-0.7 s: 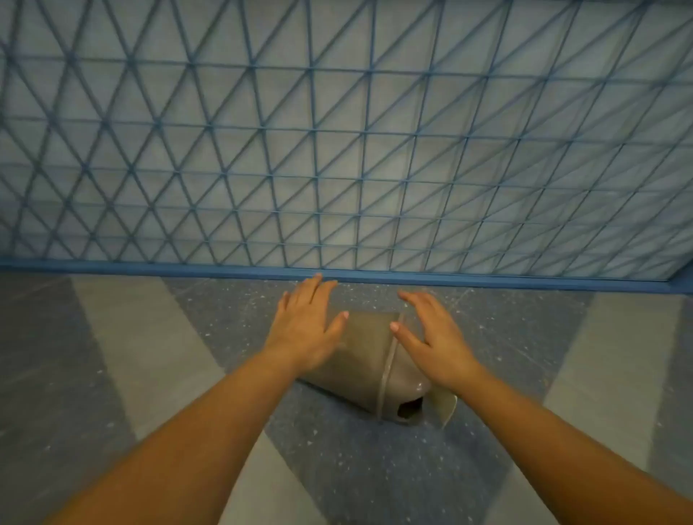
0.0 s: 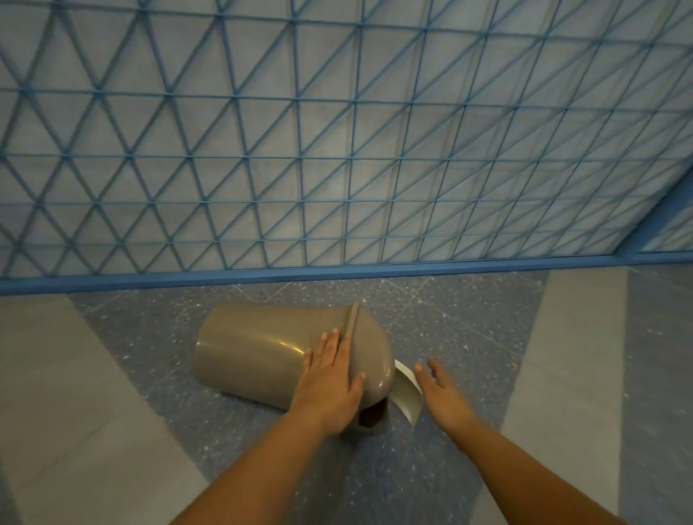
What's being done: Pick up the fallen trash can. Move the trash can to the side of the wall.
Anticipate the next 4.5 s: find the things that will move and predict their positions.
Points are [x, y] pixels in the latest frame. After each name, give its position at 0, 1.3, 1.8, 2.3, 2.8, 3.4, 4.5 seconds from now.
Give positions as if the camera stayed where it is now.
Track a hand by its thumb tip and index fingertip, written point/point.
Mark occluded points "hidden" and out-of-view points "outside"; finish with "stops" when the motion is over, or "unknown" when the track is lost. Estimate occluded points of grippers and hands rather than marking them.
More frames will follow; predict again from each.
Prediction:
brown trash can with white swing lid: [298, 355] [297, 332] [229, 331] [219, 326] [237, 322] [250, 330] [266, 334]
left hand: [361, 370]/[345, 327] [265, 314]/[268, 313] [171, 326]/[178, 319] [175, 337]/[184, 329] [220, 362]/[225, 366] [186, 324]/[194, 329] [194, 335]/[208, 341]
right hand: [414, 365]/[425, 359] [370, 305]/[377, 281] [265, 309]/[288, 263] [256, 279]/[278, 244] [280, 338]/[291, 329] [326, 309]/[311, 312] [337, 317]/[327, 311]

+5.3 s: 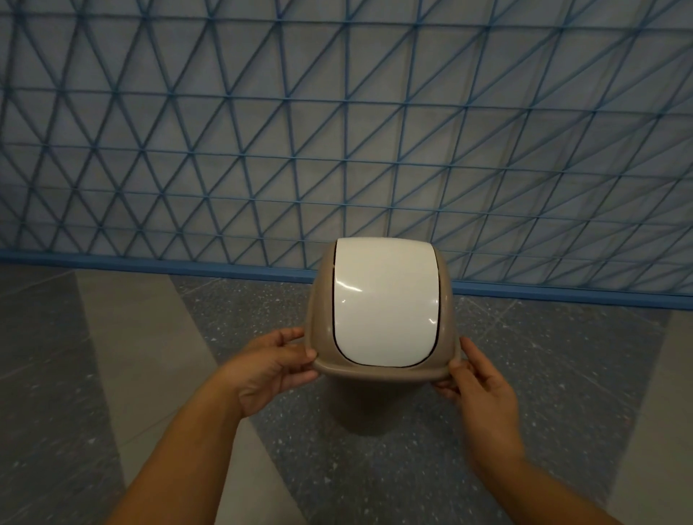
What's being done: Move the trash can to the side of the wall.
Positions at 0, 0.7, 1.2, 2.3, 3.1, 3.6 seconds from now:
brown trash can with white swing lid: [381, 330] [422, 273] [424, 260] stops
left hand: [317, 356]/[318, 331] [377, 281]/[367, 268] [380, 262]/[375, 251] [376, 257]/[375, 255] [377, 262]/[378, 260] [381, 262]/[387, 261]
right hand: [453, 359]/[463, 334] [484, 280]/[487, 275] [481, 267]/[486, 261] [475, 271]/[480, 263] [477, 267]/[478, 261] [474, 263]/[480, 260]

